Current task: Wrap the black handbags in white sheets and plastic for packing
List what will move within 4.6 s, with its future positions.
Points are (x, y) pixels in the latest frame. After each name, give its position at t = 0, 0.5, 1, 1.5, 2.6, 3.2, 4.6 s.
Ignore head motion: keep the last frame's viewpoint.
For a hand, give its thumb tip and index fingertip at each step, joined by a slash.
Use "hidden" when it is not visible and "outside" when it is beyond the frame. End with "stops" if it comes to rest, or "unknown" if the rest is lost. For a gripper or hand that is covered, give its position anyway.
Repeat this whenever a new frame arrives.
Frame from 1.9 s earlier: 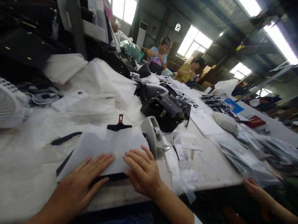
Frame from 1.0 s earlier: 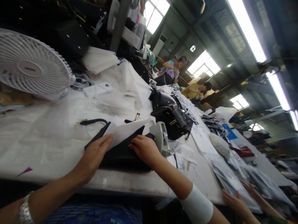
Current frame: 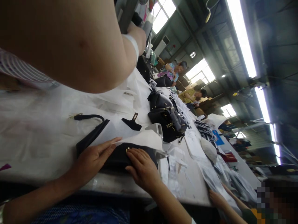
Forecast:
white wrapping sheet: (126, 136) (123, 138) stops
left hand: (117, 146)/(121, 139) (119, 163)/(128, 151) (113, 168)/(127, 158) (106, 164)/(124, 158) (114, 166)/(124, 154) (116, 161)/(127, 154) (116, 160)/(128, 150)
right hand: (126, 167)/(126, 153) (139, 161)/(134, 151) (131, 172)/(129, 157) (135, 165)/(131, 153) (127, 156)/(128, 142) (127, 156)/(128, 141) (130, 157)/(130, 152)

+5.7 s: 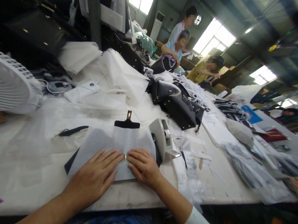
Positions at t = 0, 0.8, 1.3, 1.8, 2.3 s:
white wrapping sheet: (115, 146) (116, 146) (113, 151) stops
left hand: (116, 171)/(125, 156) (114, 171)/(127, 160) (111, 169)/(127, 162) (110, 169)/(127, 162) (112, 169)/(128, 161)
right hand: (130, 166)/(125, 158) (130, 165)/(125, 158) (135, 137)/(131, 135) (128, 134)/(125, 133) (130, 138)/(125, 133)

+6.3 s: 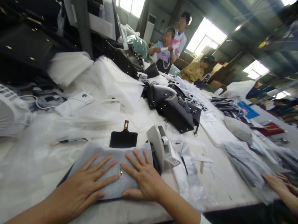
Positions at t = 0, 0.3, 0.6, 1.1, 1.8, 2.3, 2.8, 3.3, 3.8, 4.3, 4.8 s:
white wrapping sheet: (114, 169) (117, 171) (117, 171) (117, 170) (118, 179) (117, 181) (117, 177) (118, 178) (117, 188) (113, 193) (114, 196)
black handbag with gold clasp: (115, 170) (115, 170) (117, 171) (117, 171) (120, 178) (119, 182) (120, 179) (120, 181) (116, 189) (113, 189) (114, 191)
left hand: (105, 196)/(119, 178) (108, 187)/(115, 171) (111, 182)/(123, 155) (111, 182)/(120, 154) (108, 206)/(120, 159) (104, 201)/(120, 161) (109, 188)/(117, 158) (116, 174)/(115, 159) (114, 183)/(117, 174) (109, 207)/(117, 179) (107, 208)/(120, 183)
right hand: (122, 198)/(122, 166) (122, 200)/(121, 167) (129, 168)/(129, 152) (123, 161)/(131, 148) (123, 173)/(132, 158) (124, 173)/(131, 162) (122, 185)/(124, 162) (124, 171)/(126, 157) (124, 172)/(121, 161) (119, 201)/(121, 175) (120, 203)/(124, 172)

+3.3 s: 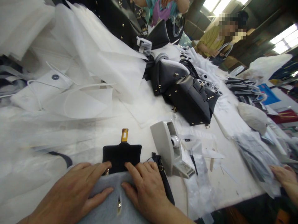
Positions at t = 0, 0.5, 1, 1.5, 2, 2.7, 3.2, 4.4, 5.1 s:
white wrapping sheet: (115, 198) (112, 213) (108, 218) (110, 220) outside stops
black handbag with gold clasp: (118, 195) (113, 207) (110, 205) (111, 205) (114, 197) outside (103, 222) (110, 207) (108, 212)
left hand: (112, 189)/(110, 167) (108, 208)/(113, 191) outside/(114, 196) outside/(118, 203) outside/(119, 209) outside/(118, 203) outside/(114, 204) (107, 219)/(120, 209) outside
right hand: (123, 183)/(124, 165) (122, 188)/(118, 171) outside/(118, 195) outside/(122, 188) (129, 156)/(129, 142) outside outside outside/(116, 200) outside/(117, 193)

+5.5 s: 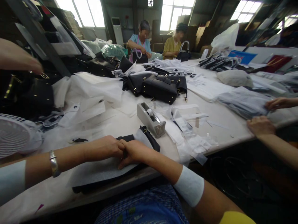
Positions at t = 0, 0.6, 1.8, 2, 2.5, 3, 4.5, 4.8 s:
left hand: (121, 156)/(123, 165) (121, 155)/(122, 163) (122, 153)/(125, 153) (124, 153)/(124, 153) (126, 153)/(123, 153) (121, 154)/(124, 155) (116, 154)/(120, 152) (115, 154)/(119, 154)
right hand: (118, 171)/(119, 149) (118, 171)/(120, 149) (118, 171)/(118, 135) (119, 171)/(119, 135) (119, 171)/(119, 140) (118, 172)/(118, 137) stops

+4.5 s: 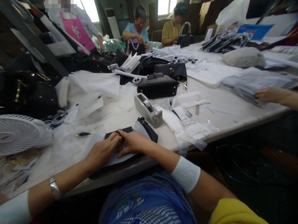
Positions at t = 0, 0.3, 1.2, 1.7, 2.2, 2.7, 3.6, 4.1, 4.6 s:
left hand: (115, 144)/(119, 142) (114, 144)/(119, 144) (120, 141)/(122, 144) (119, 144)/(118, 148) (114, 146)/(118, 148) (119, 152)/(117, 158) unknown

